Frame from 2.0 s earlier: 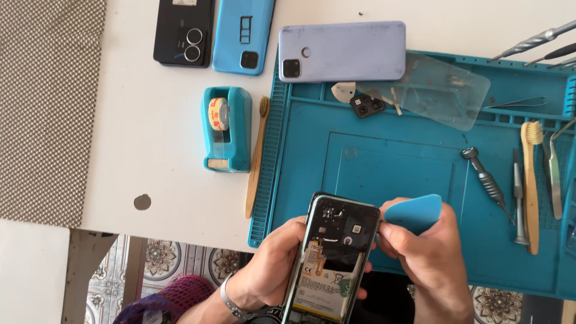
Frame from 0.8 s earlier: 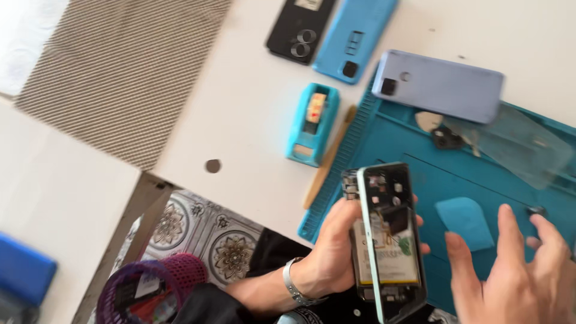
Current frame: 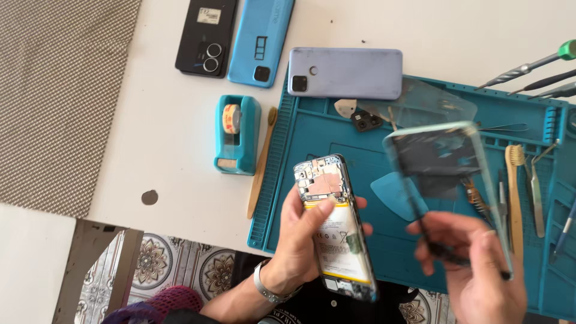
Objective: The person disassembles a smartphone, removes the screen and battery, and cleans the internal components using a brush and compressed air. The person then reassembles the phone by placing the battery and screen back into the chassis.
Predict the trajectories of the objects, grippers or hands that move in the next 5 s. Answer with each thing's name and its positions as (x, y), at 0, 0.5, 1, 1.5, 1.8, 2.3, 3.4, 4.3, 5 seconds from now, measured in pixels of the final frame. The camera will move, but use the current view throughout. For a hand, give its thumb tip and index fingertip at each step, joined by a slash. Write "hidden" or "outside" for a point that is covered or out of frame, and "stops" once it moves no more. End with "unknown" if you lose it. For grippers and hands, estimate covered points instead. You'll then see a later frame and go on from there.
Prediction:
opened phone body with battery: (335, 227) (324, 250) (330, 235) (341, 215) (342, 211) (341, 211) (282, 213) (287, 220) (317, 210)
mint-edged phone midframe: (447, 198) (458, 177) (457, 164) (483, 179) (499, 192) (454, 168) (423, 111) (443, 102) (443, 102)
left hand: (331, 200)/(335, 180) (318, 245)/(348, 190) (339, 219)/(333, 187) (345, 201)/(330, 166) (346, 203)/(331, 165) (317, 189)/(330, 163) (254, 201)/(261, 165) (280, 199)/(270, 178) (325, 200)/(315, 176)
right hand: (482, 229)/(434, 218) (407, 218)/(449, 190) (396, 215)/(462, 185) (556, 247)/(482, 242) outside/(507, 266) (442, 208)/(499, 178) (373, 188)/(391, 157) (385, 140)/(396, 116) (334, 231)/(336, 194)

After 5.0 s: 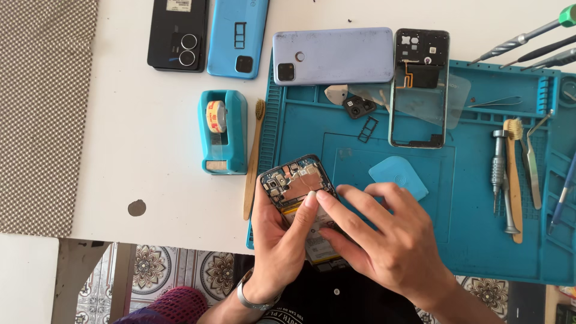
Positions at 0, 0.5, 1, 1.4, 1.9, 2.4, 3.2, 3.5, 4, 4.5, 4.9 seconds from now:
opened phone body with battery: (304, 209) (317, 205) (357, 220) (361, 222) (369, 214) stops
mint-edged phone midframe: (419, 88) (419, 88) (419, 88) (419, 88) (419, 88) (425, 88) (486, 119) (413, 98) (403, 114) (410, 103) (438, 142)
blue plastic pry pick: (399, 176) (399, 176) (399, 176) (398, 174) (453, 183) stops
clear plastic sheet: (423, 97) (423, 97) (423, 97) (423, 97) (423, 97) (423, 97) (423, 97) (423, 97) (415, 110) (415, 105) (428, 138)
left hand: (312, 198)/(299, 173) (306, 236)/(296, 180) (326, 257)/(317, 182) (332, 249)/(319, 186) (336, 237)/(329, 173) (336, 242)/(327, 175) stops
right hand: (324, 230)/(323, 192) (317, 268)/(338, 175) (382, 259)/(359, 188) (397, 191)/(391, 158) (470, 143)/(498, 137) (400, 136)/(462, 135) (508, 107)/(510, 84) (438, 77)/(432, 62) (406, 146)/(425, 72) (402, 142)/(439, 72) (441, 185)/(463, 108)

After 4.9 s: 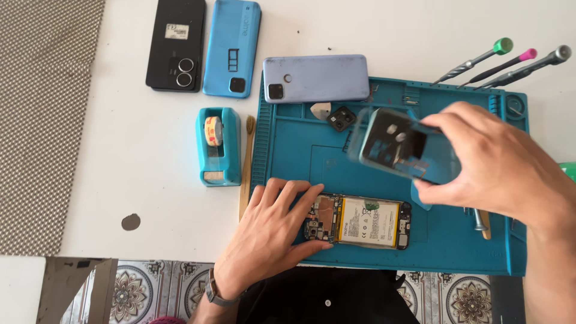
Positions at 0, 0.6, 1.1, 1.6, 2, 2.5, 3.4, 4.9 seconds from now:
mint-edged phone midframe: (409, 148) (348, 152) (345, 160) (340, 157) stops
clear plastic sheet: (400, 147) (352, 150) stops
dark gray precision screwdriver: (464, 178) (464, 178) (464, 178) (464, 178) (464, 178) (464, 178) (494, 88) (483, 79)
left hand: (330, 248)/(316, 184) (329, 249)/(314, 189) (333, 249)/(319, 189) (331, 241)/(317, 185) (332, 242)/(314, 178) (333, 245)/(328, 200) (334, 248)/(330, 202) (342, 248)/(338, 205)
right hand: (416, 188)/(426, 122) (354, 182)/(340, 120) (369, 187)/(361, 125) (495, 205)/(510, 204) (486, 209)/(493, 209) (449, 186)/(463, 195) (480, 88)/(490, 85) (550, 91)/(537, 89)

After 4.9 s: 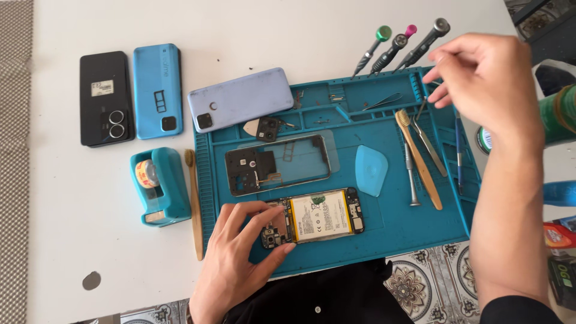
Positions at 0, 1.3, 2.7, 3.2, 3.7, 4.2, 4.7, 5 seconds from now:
bamboo toothbrush with pale bristles: (419, 159) (435, 138) (396, 143) stops
blue-handled metal spudger: (459, 151) (459, 151) (408, 236) (314, 244) (315, 256) (306, 257) (317, 269) (318, 271)
left hand: (290, 248)/(277, 209) (287, 249)/(274, 207) (276, 248)/(263, 228) (293, 243)/(274, 207) (290, 239)/(264, 198) (291, 240)/(263, 198) (292, 249)/(263, 198) (292, 247)/(264, 198)
right hand: (438, 56)/(431, 56) (434, 137)/(439, 136) (377, 227)/(376, 212) (300, 223)/(294, 211) (303, 224)/(296, 213) (300, 220)/(293, 212) (306, 238)/(298, 226) (307, 239)/(297, 228)

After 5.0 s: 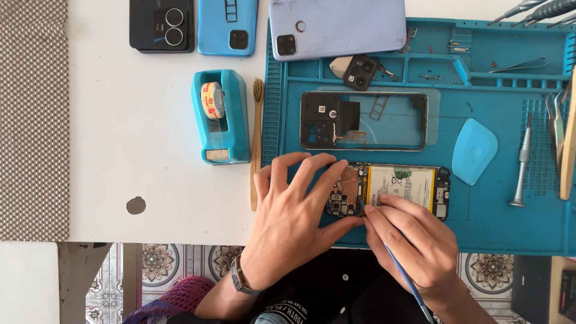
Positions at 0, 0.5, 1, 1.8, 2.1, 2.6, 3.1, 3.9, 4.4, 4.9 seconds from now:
blue-handled metal spudger: (402, 270) (387, 273) (389, 276) (424, 182) (372, 165) (308, 167) (329, 169) (306, 172) (328, 172) (303, 178)
left hand: (359, 225)/(341, 163) (356, 221)/(345, 168) (355, 222)/(344, 169) (359, 226)/(342, 167) (359, 225)/(339, 164) (359, 220)/(332, 170) (351, 213)/(335, 177) (354, 221)/(336, 193) (355, 225)/(336, 190) (354, 223)/(336, 196)
right hand: (373, 218)/(369, 206) (370, 219)/(369, 209) (370, 216)/(370, 207) (367, 184)/(378, 189) (354, 193)/(362, 174) (341, 190)/(345, 187) (350, 196)/(342, 193) (347, 193)/(353, 186) (352, 194)/(354, 185) (349, 195)/(348, 186)

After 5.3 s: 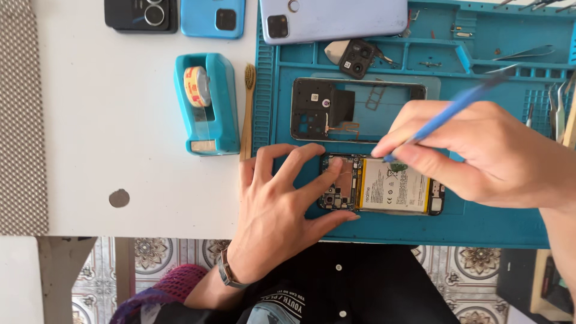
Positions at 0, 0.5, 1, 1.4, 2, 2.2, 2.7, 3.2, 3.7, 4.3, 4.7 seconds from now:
blue-handled metal spudger: (445, 115) (365, 125) (337, 122) (335, 135) (324, 134) (354, 117) (515, 230) (528, 226) (442, 187) (435, 160) (450, 155)
left hand: (352, 222)/(336, 165) (350, 218)/(336, 166) (349, 218)/(339, 171) (348, 217)/(336, 179) (347, 217)/(333, 170) (346, 219)/(334, 171) (344, 216)/(353, 187) (361, 232)/(359, 175) (363, 222)/(359, 158) (363, 217)/(359, 157) (361, 208)/(356, 157)
right hand: (400, 163)/(389, 156) (359, 168)/(352, 165) (343, 162)/(340, 160) (346, 164)/(338, 169) (344, 166)/(340, 167) (351, 166)/(348, 160) (488, 219)/(497, 215) (470, 196)/(479, 191) (419, 193)/(438, 189) (412, 182)/(433, 187) (423, 181)/(445, 177)

